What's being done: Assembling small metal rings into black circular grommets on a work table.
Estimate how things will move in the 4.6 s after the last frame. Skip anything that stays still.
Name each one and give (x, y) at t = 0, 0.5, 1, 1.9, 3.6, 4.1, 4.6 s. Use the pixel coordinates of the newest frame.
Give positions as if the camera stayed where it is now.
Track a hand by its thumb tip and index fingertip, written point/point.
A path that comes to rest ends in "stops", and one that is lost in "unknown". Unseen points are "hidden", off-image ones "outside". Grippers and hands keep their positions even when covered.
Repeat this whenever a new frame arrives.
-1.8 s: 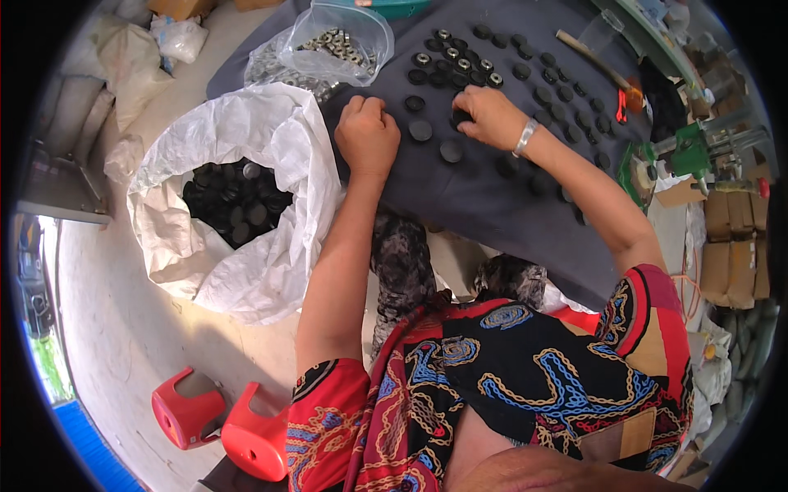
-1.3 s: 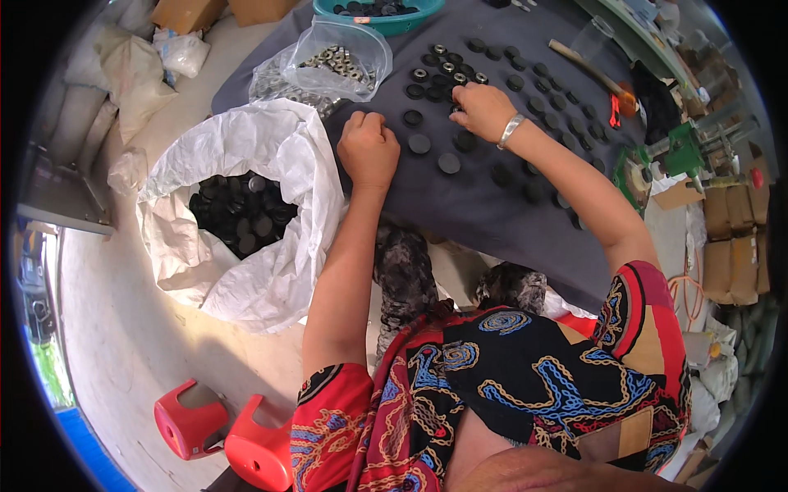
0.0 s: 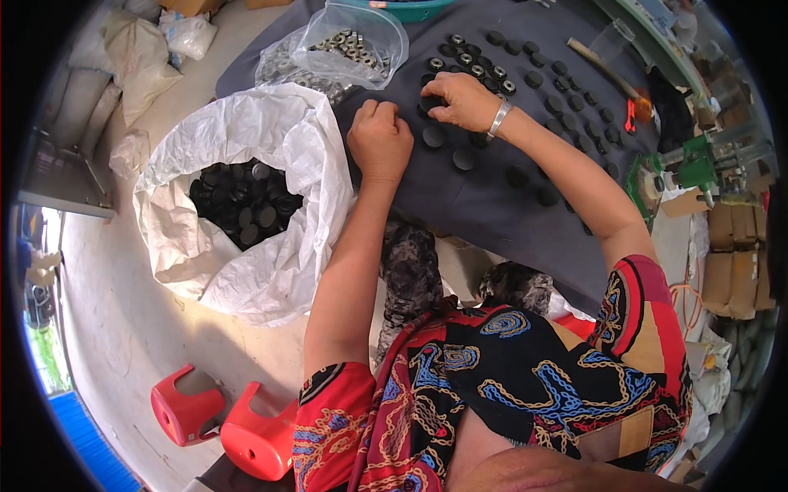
black round grommet: hidden hidden hidden (493, 106) (478, 104) stops
right hand: (433, 114)/(424, 93) (429, 121)/(428, 105) (494, 104)/(497, 92) (496, 114)/(486, 94) (499, 96)/(509, 88) (501, 91)/(502, 79) (500, 91)/(497, 73)

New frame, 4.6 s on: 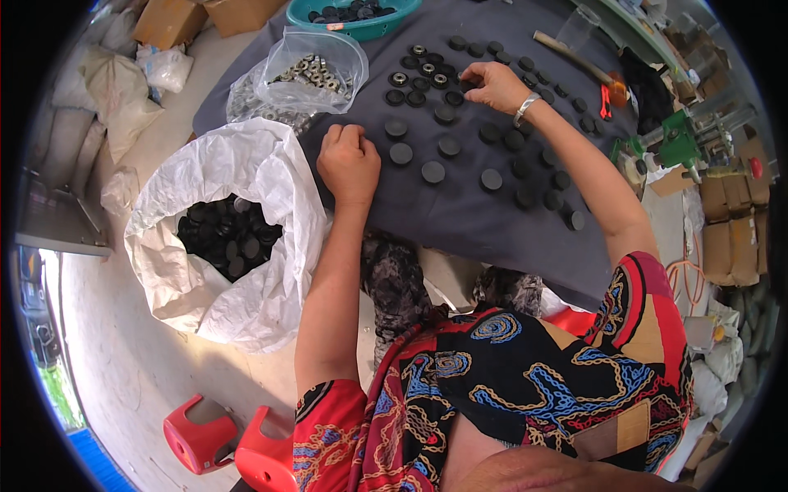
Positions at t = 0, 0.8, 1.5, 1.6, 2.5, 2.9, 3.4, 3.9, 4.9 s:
right hand: (468, 96)/(463, 79) (472, 118)/(468, 98) (468, 75)/(469, 62) (460, 73)/(458, 58) (462, 84)/(452, 63) (462, 90)/(450, 78) (470, 74)/(462, 59) (469, 74)/(465, 62) (450, 82)/(449, 73)

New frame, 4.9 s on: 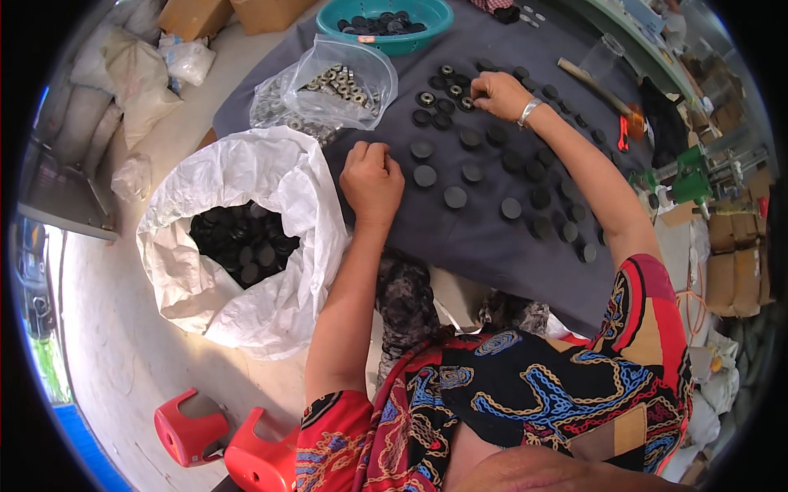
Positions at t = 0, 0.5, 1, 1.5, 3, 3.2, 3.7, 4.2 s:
right hand: (476, 105)/(475, 96) (473, 85)/(469, 73) (461, 77)/(458, 63) (480, 91)/(468, 76) (466, 69)/(467, 55) (475, 76)/(470, 62) (457, 74)/(450, 59) (456, 75)/(448, 57)

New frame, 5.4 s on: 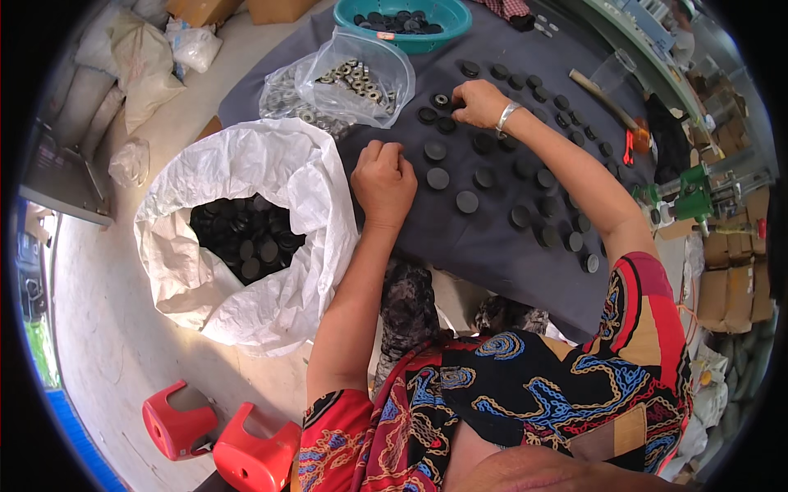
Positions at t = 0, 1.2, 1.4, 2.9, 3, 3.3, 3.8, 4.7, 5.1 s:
black round cap: (427, 116) (427, 116) (427, 116) (415, 114) (415, 114) (417, 114) (441, 95) (455, 82) (455, 82)
right hand: (456, 117)/(459, 105) (475, 98)/(468, 78) (471, 103)/(464, 84) (412, 126)/(402, 108) (415, 127)/(404, 108) (425, 121)/(411, 107) (449, 103)/(437, 88) (449, 50)/(447, 43) (418, 30)/(410, 23)

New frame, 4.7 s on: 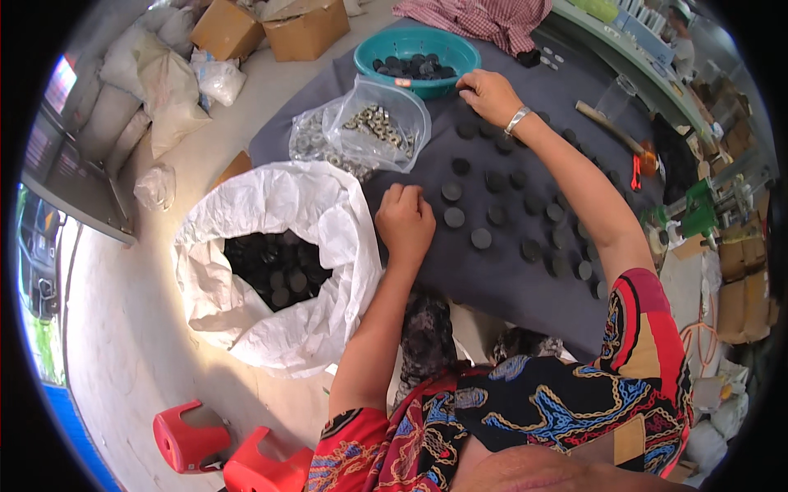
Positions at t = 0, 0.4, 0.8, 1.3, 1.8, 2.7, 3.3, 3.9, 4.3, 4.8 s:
right hand: (462, 95)/(460, 88) (432, 74)/(425, 67) (431, 86)/(428, 77) (454, 148)/(451, 127) (406, 131)/(404, 124) (399, 141)/(390, 134) (454, 143)/(449, 134) (452, 150)/(448, 143) (451, 146)/(446, 136) (435, 124)/(435, 121)

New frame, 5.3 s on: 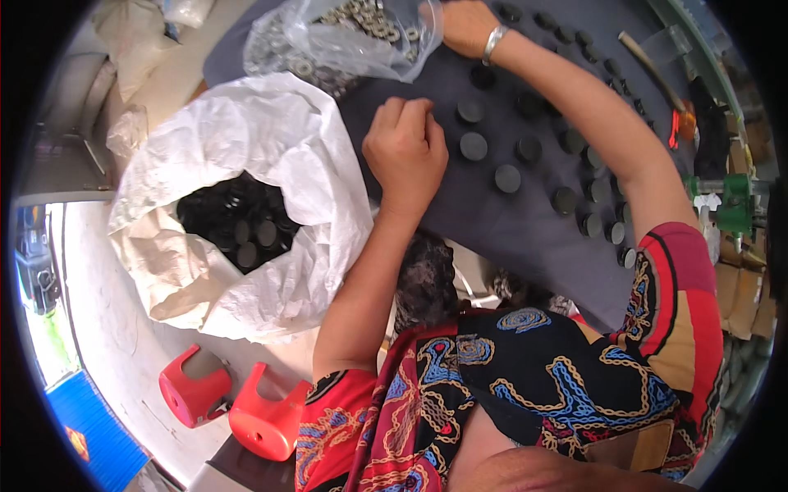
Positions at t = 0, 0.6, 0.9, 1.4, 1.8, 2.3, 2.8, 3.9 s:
black round cap: (483, 76) (483, 76) (488, 72) (496, 66) (503, 62) (476, 46) hidden hidden
left hand: (420, 116)/(425, 110) (432, 110)/(436, 103) (431, 112)/(433, 109) (435, 112)/(434, 111) (416, 105)/(420, 99) (418, 117)/(421, 110) (410, 120)/(414, 111) (434, 119)/(436, 114)
right hand: (431, 22)/(433, 18) (448, 12)/(444, 11) (482, 66)/(472, 42) (496, 78)/(477, 49) (495, 72)/(483, 50) (470, 55)/(465, 39) (452, 47)/(444, 35) (453, 37)/(452, 25)

